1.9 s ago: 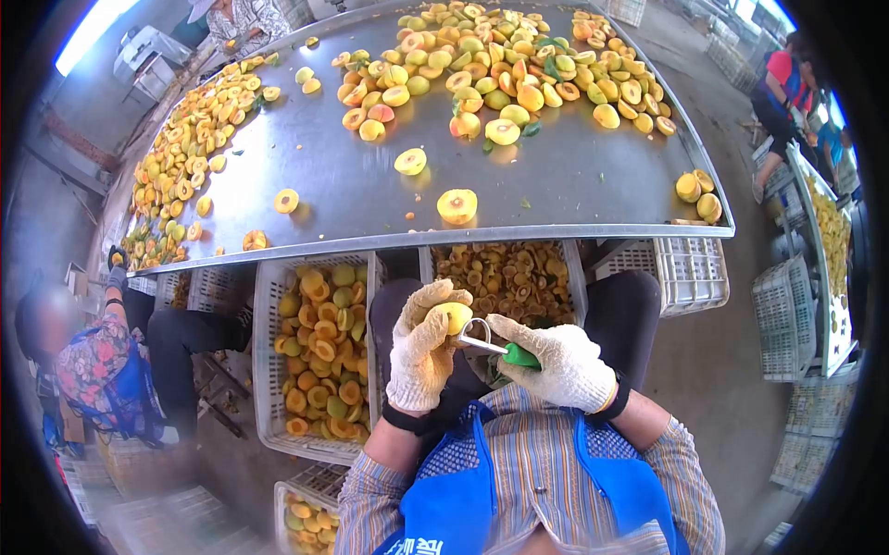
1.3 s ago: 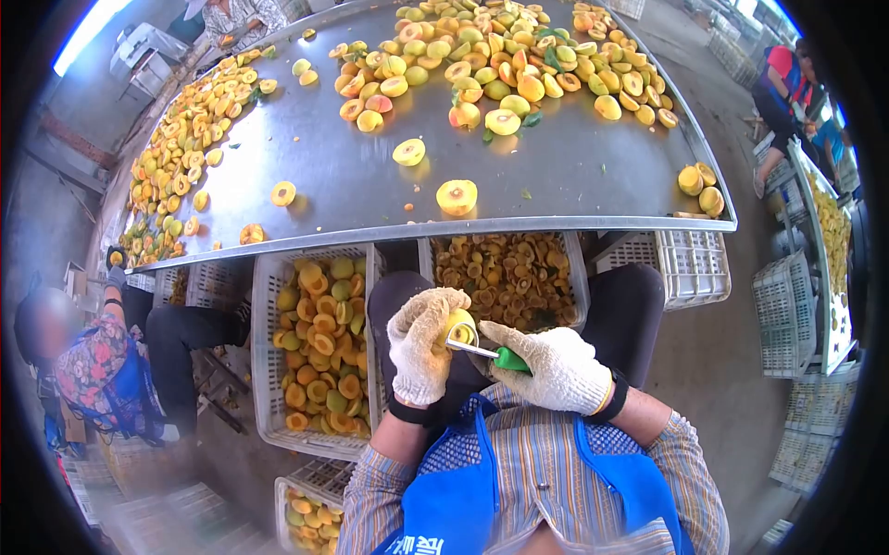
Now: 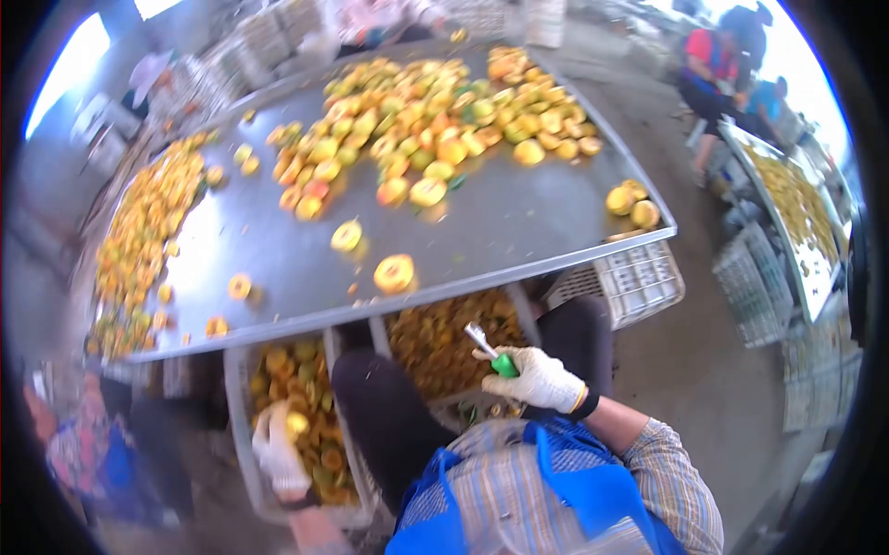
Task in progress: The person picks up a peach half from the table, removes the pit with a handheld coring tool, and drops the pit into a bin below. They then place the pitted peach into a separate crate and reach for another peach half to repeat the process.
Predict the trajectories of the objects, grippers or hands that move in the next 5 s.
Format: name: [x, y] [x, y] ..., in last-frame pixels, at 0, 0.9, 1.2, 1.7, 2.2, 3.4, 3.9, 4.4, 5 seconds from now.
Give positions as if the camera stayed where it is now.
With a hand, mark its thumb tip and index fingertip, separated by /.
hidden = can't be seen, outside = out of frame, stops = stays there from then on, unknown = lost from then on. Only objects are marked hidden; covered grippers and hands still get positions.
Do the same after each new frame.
green-handled coring tool: [493, 355] [581, 152] [566, 126] [524, 115] [513, 169] [571, 359] [495, 372] [499, 377] [541, 333]
large yellow peach half: [394, 273] [394, 273] [394, 273] [394, 273] [394, 273] [359, 315] [376, 327] [418, 331] [449, 326]
yellow-orange peach half: [428, 191] [428, 191] [428, 191] [428, 191] [411, 255] hidden hidden hidden [374, 286]
bunch of peach halves: [444, 146] [444, 146] [444, 146] [468, 146] [474, 225] [454, 224] stops
left hand: [277, 411]/[285, 409] [360, 238]/[350, 218] [391, 166]/[380, 146] [428, 110]/[411, 110] [455, 194]/[444, 181] [348, 349]/[377, 313] [364, 345]/[393, 315] [447, 332]/[455, 309] [442, 339]/[445, 312]
right hand: [488, 384]/[486, 361] [585, 164]/[588, 158] [566, 132]/[569, 139] [531, 120]/[531, 123] [528, 181]/[518, 169] [560, 392]/[544, 361] [493, 403]/[490, 385] [495, 404]/[497, 394] [519, 359]/[514, 325]

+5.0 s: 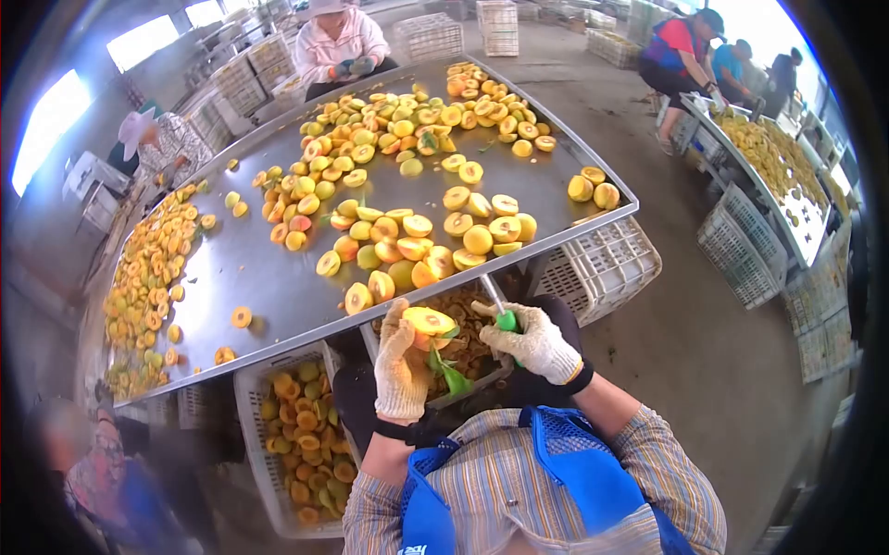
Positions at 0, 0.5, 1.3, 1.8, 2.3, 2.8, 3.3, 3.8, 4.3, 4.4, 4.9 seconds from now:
green-handled coring tool: [501, 312] [435, 353] [464, 309] [450, 333] [450, 358] [460, 364] [460, 361] [463, 354] [461, 362] [461, 365] [454, 378]
large yellow peach half: [429, 326] [421, 337] [409, 354] [399, 356] [422, 348] [434, 355] [435, 351] [436, 349] [438, 355] [438, 355] [431, 358]
left hand: [408, 325]/[411, 304] [422, 335]/[433, 320] [427, 352]/[436, 340] [349, 339]/[382, 326] [375, 338]/[396, 321] [395, 340]/[412, 326] [395, 331]/[413, 321] [392, 332]/[413, 320] [392, 329]/[416, 323] [392, 328]/[415, 323] [386, 326]/[413, 323]
right hand: [482, 337]/[478, 310] [444, 364]/[433, 333] [467, 338]/[458, 318] [449, 351]/[441, 311] [460, 375]/[448, 342] [468, 377]/[461, 365] [463, 374]/[459, 365] [470, 369]/[463, 351] [468, 374]/[467, 367] [465, 375]/[463, 369] [447, 394]/[456, 390]

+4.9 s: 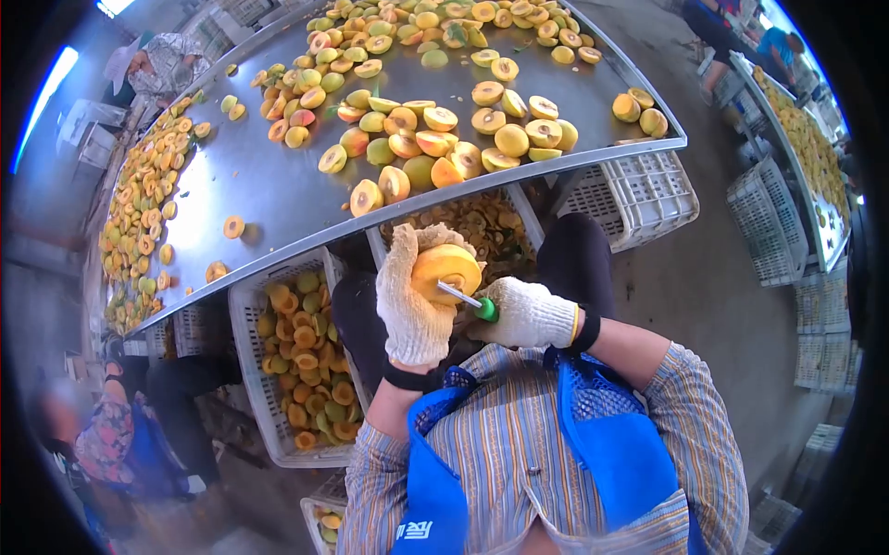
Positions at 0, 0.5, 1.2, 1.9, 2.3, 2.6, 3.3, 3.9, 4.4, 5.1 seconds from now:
green-handled coring tool: [478, 304] [477, 307] [450, 326] [462, 268] [483, 250] [463, 266] [461, 274] [451, 285] [459, 284] [452, 307]
large yellow peach half: [447, 273] [454, 281] [413, 291] hidden hidden hidden hidden hidden hidden hidden
left hand: [400, 235]/[435, 233] [433, 231]/[461, 249] [345, 251]/[387, 252] [310, 240]/[288, 228] [290, 326]/[287, 327] [277, 413]/[279, 414] [311, 394]/[299, 387] [264, 401]/[275, 386] [265, 398]/[277, 392] [378, 204]/[368, 176]
right hand: [469, 324]/[478, 318] [470, 335]/[472, 325] [442, 369]/[446, 368] [462, 293]/[474, 284] [481, 274]/[483, 262] [461, 289]/[472, 280] [463, 294]/[478, 291] [452, 304]/[471, 299] [459, 304]/[478, 299] [462, 326]/[462, 313]

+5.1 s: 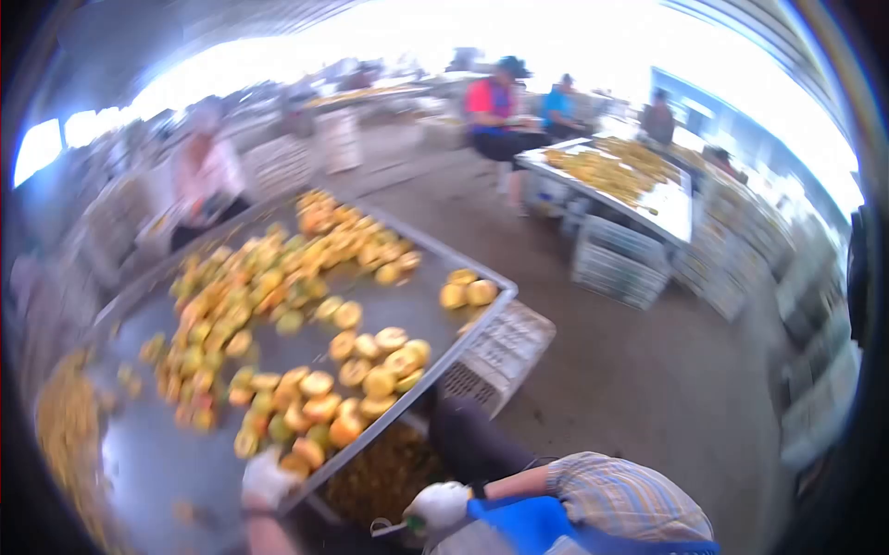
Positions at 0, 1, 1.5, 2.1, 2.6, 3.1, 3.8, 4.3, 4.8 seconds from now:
green-handled coring tool: [404, 524] [419, 479] [420, 491] [419, 505] [423, 517] [423, 517] [407, 483] [407, 491] [402, 467]
yellow-orange peach half: [292, 466] [356, 489] [389, 491] [395, 502] [395, 510] [393, 508] [331, 496] hidden hidden
left hand: [304, 475]/[283, 452] [318, 488]/[338, 471] [345, 489]/[370, 470] [336, 493]/[377, 479] [344, 489]/[392, 488] [323, 495]/[389, 493] [291, 508]/[314, 484] [281, 517]/[249, 505] [299, 445]/[288, 433]
right hand: [421, 533]/[414, 524] [422, 501]/[408, 481] [428, 502]/[419, 485] [427, 520]/[433, 512] [431, 535]/[434, 529] [436, 545]/[427, 544] [416, 501]/[415, 487] [417, 506]/[422, 495] [406, 489]/[409, 479]

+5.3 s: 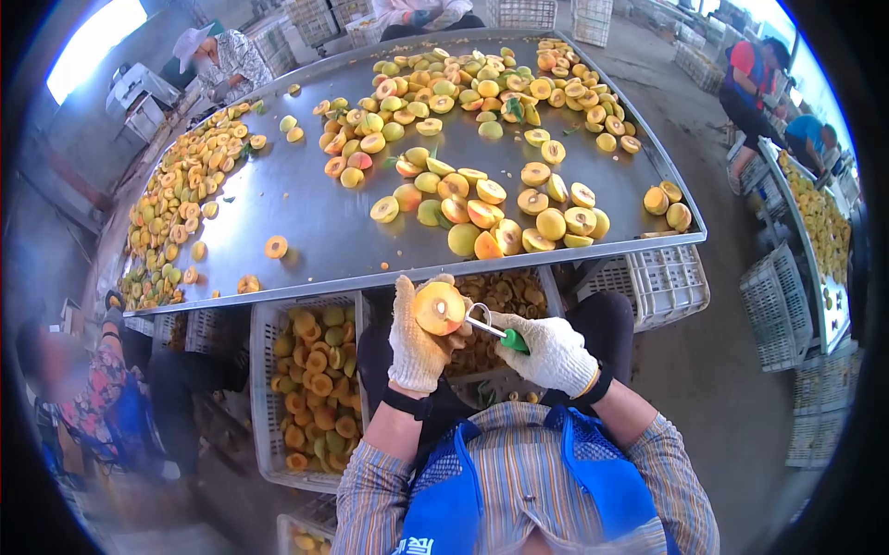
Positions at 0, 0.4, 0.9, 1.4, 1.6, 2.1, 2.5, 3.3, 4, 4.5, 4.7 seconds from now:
green-handled coring tool: [501, 334] [509, 341] [504, 348] [505, 350] [503, 356] [504, 364] [498, 367] [502, 378] [511, 339] [524, 323] [519, 335]
red-blushed peach half: [439, 308] [453, 319] [478, 325] [480, 326] [481, 333] [494, 335] [494, 333] [494, 344] hidden hidden hidden
yellow-green peach half: [464, 239] [464, 239] [464, 239] [464, 239] [464, 239] [464, 239] [464, 239] [464, 239] [462, 235] [423, 235] [453, 290]
left hand: [397, 280]/[447, 281] [425, 297]/[447, 283] [441, 303]/[469, 290] [439, 303]/[471, 292] [441, 304]/[472, 298] [463, 307]/[486, 309] [469, 298]/[492, 308] [464, 297]/[490, 322] [467, 249]/[471, 227] [408, 215]/[429, 211] [425, 263]/[459, 263]
right hand: [502, 352]/[496, 320] [505, 361]/[505, 333] [504, 367]/[504, 339] [504, 372]/[504, 346] [502, 374]/[500, 353] [504, 372]/[497, 362] [492, 382]/[493, 376] [497, 420]/[479, 414] [511, 358]/[516, 352] [515, 342]/[518, 331] [510, 352]/[509, 331]

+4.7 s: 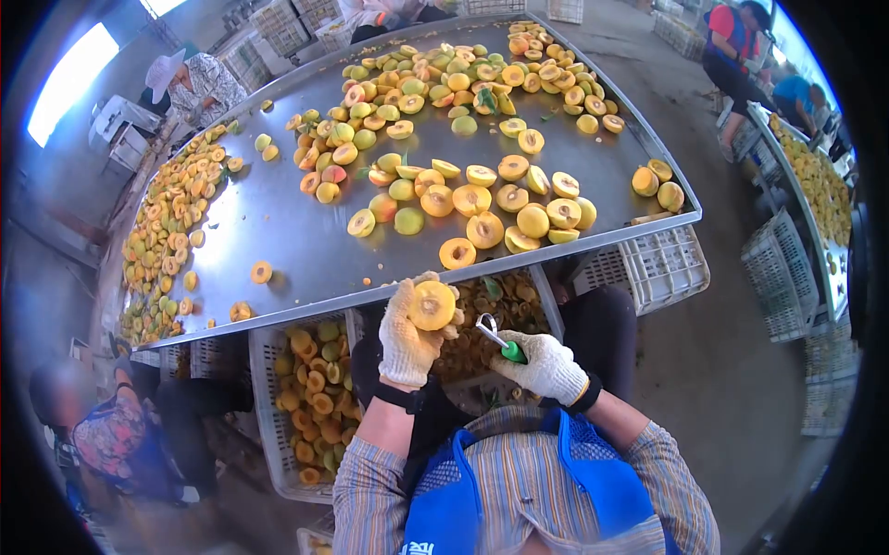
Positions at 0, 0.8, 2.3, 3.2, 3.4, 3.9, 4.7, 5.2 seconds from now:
green-handled coring tool: [504, 344] [511, 352] [501, 384] [503, 344] [506, 340] [509, 336] [507, 354] [504, 377]
yellow-green peach half: [431, 305] [486, 333] [493, 361] hidden hidden hidden hidden hidden
orange peach half: [457, 253] [457, 253] [457, 253] [461, 250] [467, 244] [469, 306] [491, 340] [496, 357]
left hand: [398, 282]/[434, 278] [447, 307]/[484, 300] [460, 301]/[489, 351] [452, 255]/[427, 238] [474, 250]/[452, 239] [425, 275]/[468, 271] [452, 307]/[489, 308] [446, 302]/[498, 332]
right hand: [496, 363]/[495, 340] [511, 368]/[510, 350] [497, 427]/[476, 419] [503, 363]/[507, 347] [503, 358]/[506, 344] [504, 354]/[505, 308] [497, 375]/[506, 360] [490, 403]/[485, 386]

